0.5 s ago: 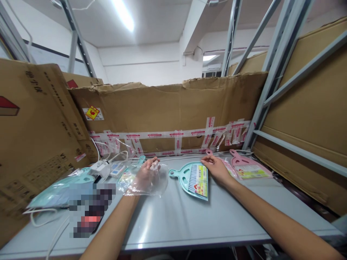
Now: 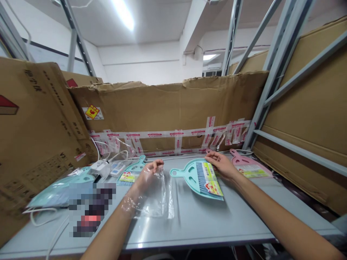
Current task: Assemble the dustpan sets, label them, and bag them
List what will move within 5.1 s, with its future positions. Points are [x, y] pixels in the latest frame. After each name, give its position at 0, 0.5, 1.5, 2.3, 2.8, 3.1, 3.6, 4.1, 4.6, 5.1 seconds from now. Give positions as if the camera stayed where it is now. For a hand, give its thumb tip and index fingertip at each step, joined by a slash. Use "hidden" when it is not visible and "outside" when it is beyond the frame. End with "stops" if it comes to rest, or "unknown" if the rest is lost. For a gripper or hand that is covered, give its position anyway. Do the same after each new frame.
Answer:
teal dustpan and brush set: [202, 179] [194, 193] [200, 174] [190, 170] [189, 169] [189, 167] [188, 165] [189, 172] [196, 198] [190, 166]
clear plastic bag: [150, 196] [160, 199] [180, 176] [182, 176] [186, 177] [187, 173] [190, 169] [196, 173] [204, 202] [193, 169]
left hand: [163, 166]/[154, 172] [169, 170]/[161, 174] [168, 172]/[171, 164] [171, 169]/[174, 164] [169, 168]/[172, 165] [165, 175]/[172, 160] [164, 173]/[170, 159] [163, 175]/[172, 161] [172, 180]/[182, 173] [169, 165]/[167, 163]
right hand: [205, 157]/[207, 157] [195, 167]/[196, 167] [207, 155]/[209, 156] [201, 163]/[198, 154] [196, 179]/[189, 161] [198, 168]/[193, 153] [202, 161]/[199, 153] [207, 153]/[205, 152] [198, 179]/[189, 173] [200, 159]/[199, 158]

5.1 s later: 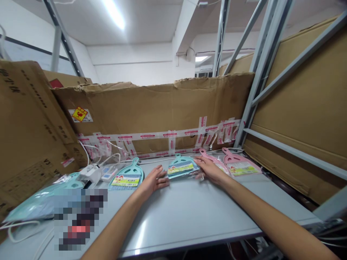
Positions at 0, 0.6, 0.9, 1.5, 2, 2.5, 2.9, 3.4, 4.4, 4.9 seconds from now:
teal dustpan and brush set: [182, 168] [179, 173] [179, 173] [177, 179] stops
teal dustpan and brush set: [127, 178] [127, 178] [127, 178] [127, 178] [134, 184] [146, 184] [147, 172] [177, 167] [184, 170] [184, 170]
clear plastic bag: [184, 170] [182, 179] [182, 179] [180, 188] stops
clear plastic bag: hidden hidden hidden hidden hidden hidden [108, 163] [108, 163] [108, 163] [116, 154]
left hand: [163, 167]/[161, 165] [169, 179]/[164, 172] [171, 189]/[167, 172] [155, 167]/[155, 167] [135, 172]/[139, 168] [144, 170]/[140, 175] [141, 161]/[140, 166] [163, 168]/[162, 166] [126, 159]/[134, 157] [126, 160]/[128, 158]
right hand: [193, 160]/[192, 158] [192, 169]/[191, 169] [192, 169]/[189, 164] [193, 165]/[191, 161] [193, 165]/[191, 162] [193, 165]/[191, 161] [191, 166]/[189, 161] [188, 171]/[189, 150] [188, 173]/[186, 155] [188, 173]/[185, 155]

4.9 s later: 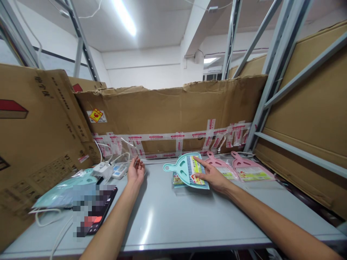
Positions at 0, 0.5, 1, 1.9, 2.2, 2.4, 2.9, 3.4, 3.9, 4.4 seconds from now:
teal dustpan and brush set: [192, 171] [195, 164] [193, 179] [193, 169] [195, 166] [192, 171] [189, 173] [186, 170] [184, 168] [183, 167]
clear plastic bag: [127, 153] [161, 146] [163, 156] [165, 174] [169, 171] [171, 175] [174, 177] [176, 174] [182, 170] [185, 170]
left hand: [136, 159]/[137, 157] [159, 165]/[160, 163] unknown
right hand: [195, 175]/[193, 157] [200, 167]/[198, 152] [198, 182]/[189, 165] [198, 173]/[193, 156] [199, 170]/[197, 153] [197, 175]/[193, 156] [196, 172]/[192, 156] [200, 162]/[193, 166] [203, 158]/[198, 164] [198, 168]/[199, 162]

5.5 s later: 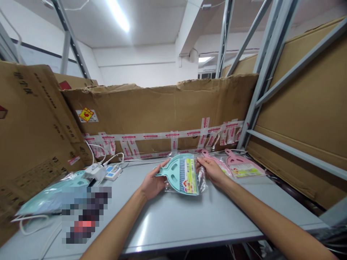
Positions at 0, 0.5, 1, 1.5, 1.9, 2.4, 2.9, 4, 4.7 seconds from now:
teal dustpan and brush set: [182, 174] [177, 161] [177, 162] [180, 164] [179, 164] [180, 163] [176, 162] hidden [150, 173]
clear plastic bag: [185, 174] [178, 161] [178, 161] [181, 164] [181, 163] [181, 162] [178, 162] hidden [147, 180]
left hand: [162, 164]/[169, 159] [156, 161]/[162, 155] [159, 162]/[161, 154] [161, 162]/[167, 157] [161, 162]/[167, 157] [163, 164]/[167, 159] [166, 167]/[165, 164] unknown
right hand: [197, 158]/[195, 163] [193, 163]/[192, 150] [189, 167]/[189, 163] [191, 165]/[188, 157] [191, 165]/[188, 157] [192, 166]/[194, 151] [190, 166]/[190, 154] [189, 182]/[187, 177] [189, 182]/[185, 178]

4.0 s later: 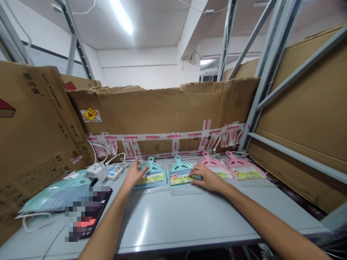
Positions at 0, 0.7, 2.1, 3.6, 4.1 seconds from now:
pink dustpan: [242, 167] [242, 167] [242, 167] [240, 171] [178, 164]
pink brush with white bristles: hidden hidden [243, 169] [240, 173] [178, 163]
yellow-green paper label: [247, 175] [247, 175] [247, 175] [242, 178] [174, 169]
clear plastic bag: hidden hidden [248, 178] [241, 176] [175, 167]
right hand: [190, 183]/[188, 178] [190, 183]/[186, 179] [184, 208]/[191, 208] [229, 153]/[226, 153] [186, 144]/[183, 144]

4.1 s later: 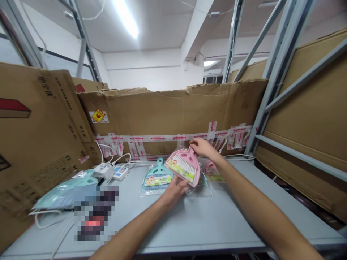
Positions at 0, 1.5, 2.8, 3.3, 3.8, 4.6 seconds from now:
pink dustpan: [184, 165] [164, 158] hidden [166, 159] [190, 174] [190, 174]
pink brush with white bristles: [184, 165] [163, 161] hidden [163, 163] [194, 179] [246, 171]
yellow-green paper label: [181, 170] [157, 171] hidden [157, 171] [179, 201] [199, 217]
clear plastic bag: [182, 169] [177, 148] [118, 157] [117, 153] stops
left hand: [187, 180]/[188, 171] [161, 164]/[163, 158] unknown
right hand: [191, 146]/[188, 145] [179, 141]/[180, 143] [119, 170]/[118, 171] [177, 150]/[179, 150] [190, 170]/[194, 171] [243, 161]/[244, 163]

